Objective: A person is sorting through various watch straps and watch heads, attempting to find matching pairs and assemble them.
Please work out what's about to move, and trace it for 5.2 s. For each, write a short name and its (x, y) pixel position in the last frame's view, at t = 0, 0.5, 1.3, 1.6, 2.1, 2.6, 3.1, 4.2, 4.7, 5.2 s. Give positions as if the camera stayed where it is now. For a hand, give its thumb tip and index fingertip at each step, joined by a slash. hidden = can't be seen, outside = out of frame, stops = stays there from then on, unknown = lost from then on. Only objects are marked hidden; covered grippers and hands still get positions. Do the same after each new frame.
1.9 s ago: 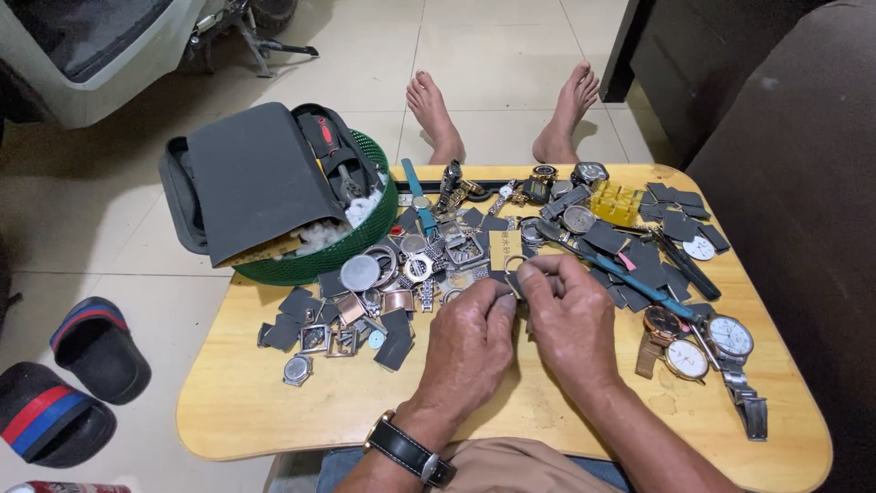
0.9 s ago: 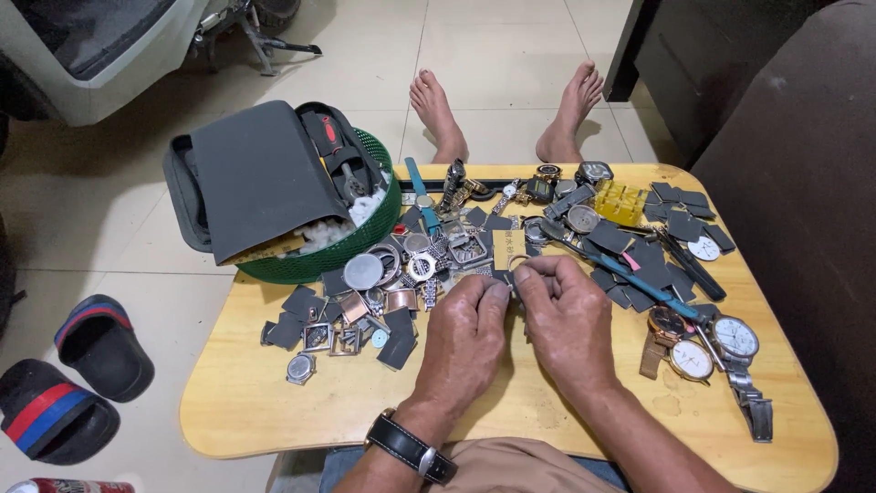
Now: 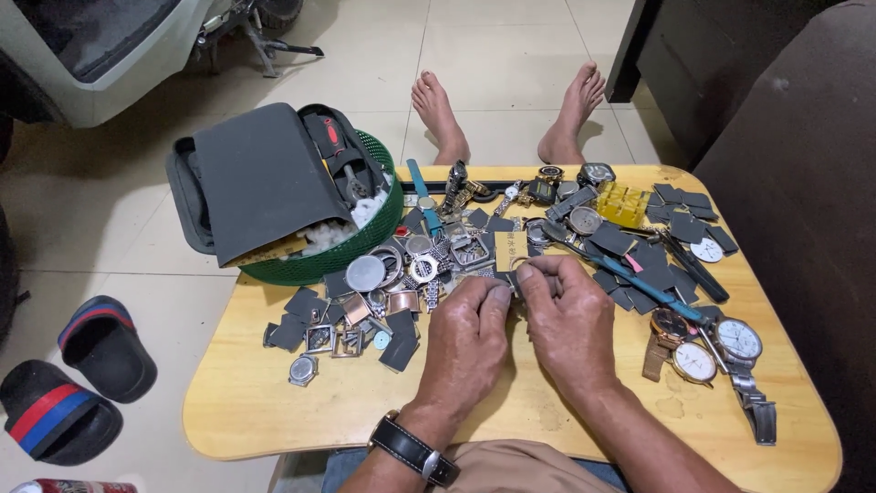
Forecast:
left hand: (505, 296)/(516, 301) (506, 294)/(515, 305) (501, 291)/(511, 301) (505, 295)/(513, 308) (503, 294)/(513, 307) (509, 301)/(510, 320) (508, 290)/(513, 313) (505, 298)/(517, 307) (504, 295)/(517, 294) (508, 297)/(519, 294)

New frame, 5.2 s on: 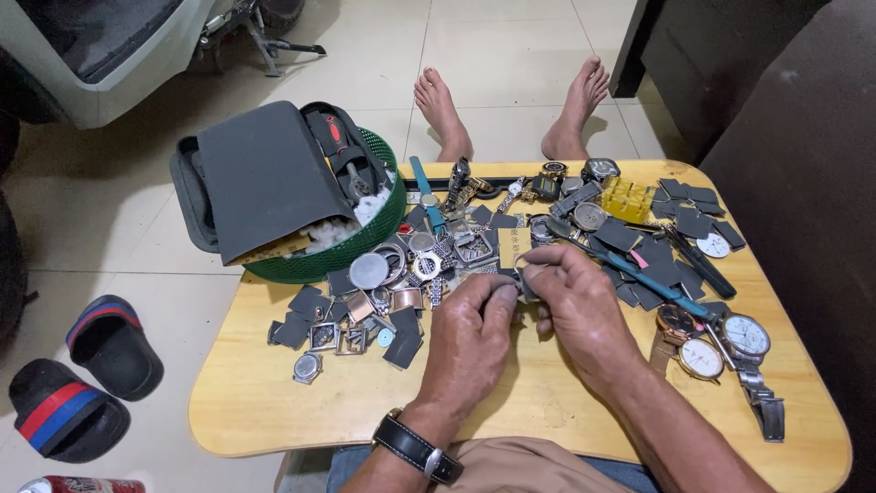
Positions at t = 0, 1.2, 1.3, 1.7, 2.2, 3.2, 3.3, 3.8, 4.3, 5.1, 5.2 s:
left hand: (512, 294)/(523, 291) (512, 294)/(525, 292) (508, 291)/(521, 291) (520, 303)/(530, 304) (521, 302)/(530, 304) (507, 293)/(518, 299) (508, 294)/(519, 299) (507, 292)/(520, 293) (496, 284)/(515, 284) stops
right hand: (527, 276)/(521, 263) (525, 272)/(522, 256) (523, 276)/(516, 262) (526, 265)/(527, 256) (528, 264)/(531, 260) (522, 269)/(531, 269) (522, 267)/(535, 249) (520, 275)/(516, 264) (530, 270)/(531, 262) (522, 274)/(523, 264) (522, 275)/(521, 266)

